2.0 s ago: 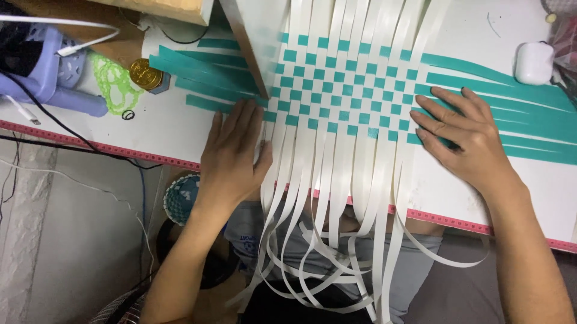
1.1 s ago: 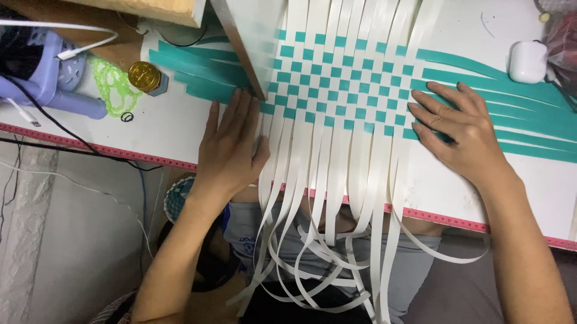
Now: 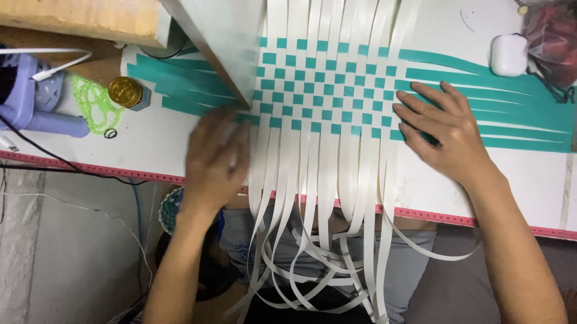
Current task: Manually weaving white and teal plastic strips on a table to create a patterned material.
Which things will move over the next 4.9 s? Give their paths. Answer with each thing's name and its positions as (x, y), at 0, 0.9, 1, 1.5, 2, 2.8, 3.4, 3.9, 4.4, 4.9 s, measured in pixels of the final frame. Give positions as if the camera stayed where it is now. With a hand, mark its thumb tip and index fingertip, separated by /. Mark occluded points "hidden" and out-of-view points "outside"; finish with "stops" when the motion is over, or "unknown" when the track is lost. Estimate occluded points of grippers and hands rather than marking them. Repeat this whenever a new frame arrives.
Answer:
left hand: (242, 136)/(249, 123) (238, 88)/(234, 99) (244, 90)/(238, 96) (239, 88)/(234, 68) (237, 87)/(230, 69) (244, 89)/(238, 109) (230, 99)/(231, 106) (233, 90)/(241, 87) (237, 88)/(245, 79) (235, 88)/(240, 91)
right hand: (401, 126)/(394, 110) (424, 87)/(424, 64) (423, 87)/(424, 65) (417, 89)/(411, 62) (420, 89)/(414, 60) (419, 88)/(411, 66) (414, 94)/(411, 63) (409, 105)/(403, 84) (396, 121)/(406, 74) (453, 87)/(454, 61)

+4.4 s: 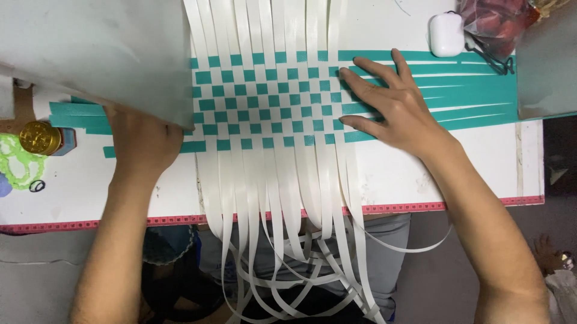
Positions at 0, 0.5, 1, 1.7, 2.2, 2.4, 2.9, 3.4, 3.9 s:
left hand: (171, 111)/(177, 99) (169, 111)/(175, 113) (165, 111)/(172, 116) (174, 120)/(177, 116) (176, 123)/(177, 120) (176, 123)/(176, 120) (168, 107)/(173, 112) (194, 201)/(196, 189) (202, 185)/(190, 157)
right hand: (344, 120)/(343, 72) (390, 80)/(386, 54) (359, 119)/(357, 82) (351, 123)/(351, 87) (347, 124)/(345, 89) (345, 123)/(343, 87) (340, 120)/(340, 85) stops

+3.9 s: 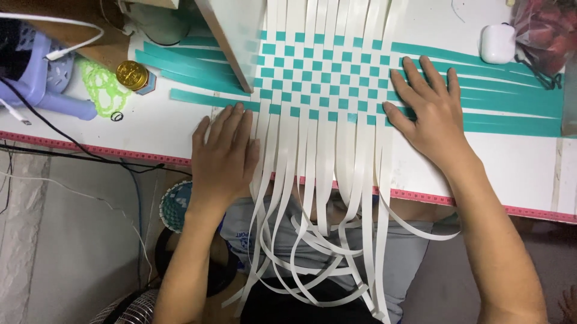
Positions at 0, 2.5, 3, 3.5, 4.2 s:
teal plastic strip: hidden (463, 215) (516, 227) (514, 237) (425, 236)
right hand: (387, 105)/(392, 76) (449, 204)/(440, 203) (490, 249)/(478, 243) (533, 275)/(531, 282) (444, 304)/(432, 278)

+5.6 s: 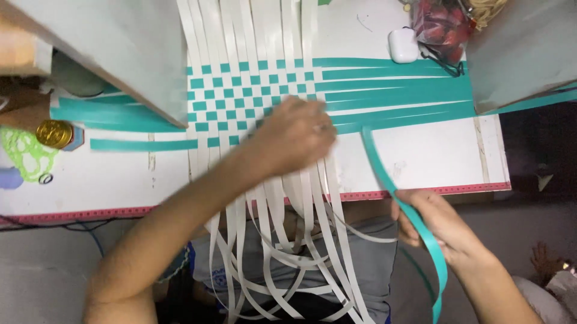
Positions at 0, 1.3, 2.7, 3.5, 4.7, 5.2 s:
teal plastic strip: (417, 221) (373, 217) (442, 221) (390, 207) (377, 197) (378, 197)
left hand: (334, 138)/(322, 141) (314, 129)/(330, 118) (306, 121)/(340, 135) (306, 123)/(338, 134) (309, 123)/(335, 112) (310, 125)/(335, 104)
right hand: (397, 192)/(394, 217) (352, 172)/(341, 195) (423, 184)/(409, 206) (377, 164)/(362, 188) (370, 154)/(358, 158) (367, 152)/(358, 147)

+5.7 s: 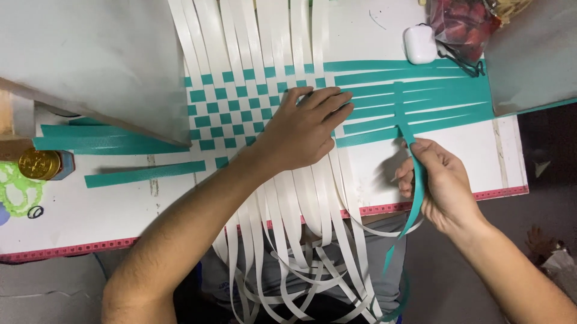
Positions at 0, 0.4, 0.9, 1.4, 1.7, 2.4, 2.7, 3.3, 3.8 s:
teal plastic strip: (417, 198) (407, 191) (398, 194) (394, 208) (378, 193) (367, 184) (366, 183) (353, 186) (353, 192)
left hand: (332, 131)/(352, 107) (325, 130)/(353, 107) (332, 137)/(361, 118) (336, 135)/(355, 111) (339, 137)/(358, 116) (337, 140)/(358, 119) (336, 139)/(354, 115) (355, 152)/(350, 116) (353, 153)/(349, 117)
right hand: (414, 143)/(409, 150) (396, 129)/(389, 134) (370, 122)/(362, 143) (395, 211)/(385, 228) (376, 180)/(368, 203) (378, 203)/(374, 226) (380, 205)/(373, 230) (358, 216)/(356, 244) (360, 227)/(361, 248)

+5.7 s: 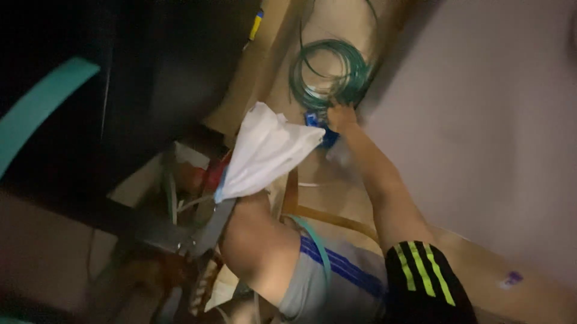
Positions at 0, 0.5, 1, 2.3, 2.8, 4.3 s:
teal plastic strip: hidden hidden (372, 139) outside outside outside
right hand: (328, 122)/(331, 118) (317, 111)/(320, 108) (378, 179)/(369, 180) outside outside outside

